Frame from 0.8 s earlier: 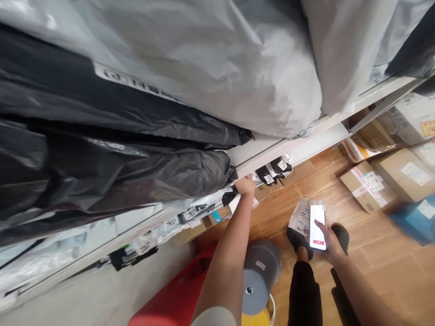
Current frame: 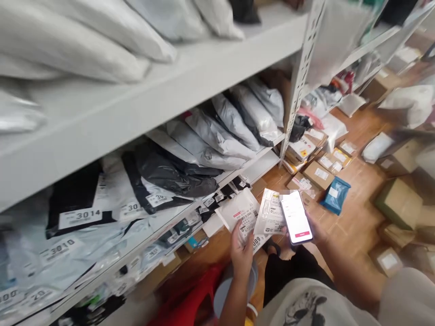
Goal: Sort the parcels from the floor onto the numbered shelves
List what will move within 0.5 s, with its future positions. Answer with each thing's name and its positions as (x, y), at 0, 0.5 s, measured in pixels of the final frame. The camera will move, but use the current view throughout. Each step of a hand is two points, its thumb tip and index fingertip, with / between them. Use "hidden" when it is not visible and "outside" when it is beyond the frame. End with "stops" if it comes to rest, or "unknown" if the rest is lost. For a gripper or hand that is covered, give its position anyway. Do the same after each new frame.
smartphone with lit screen: (296, 217) (366, 208)
white flat parcel with printed label: (271, 216) (328, 203)
white flat parcel with red logo: (239, 213) (278, 213)
left hand: (250, 231)/(241, 221) (279, 231)/(254, 211)
right hand: (300, 206)/(283, 218) (383, 190)/(343, 202)

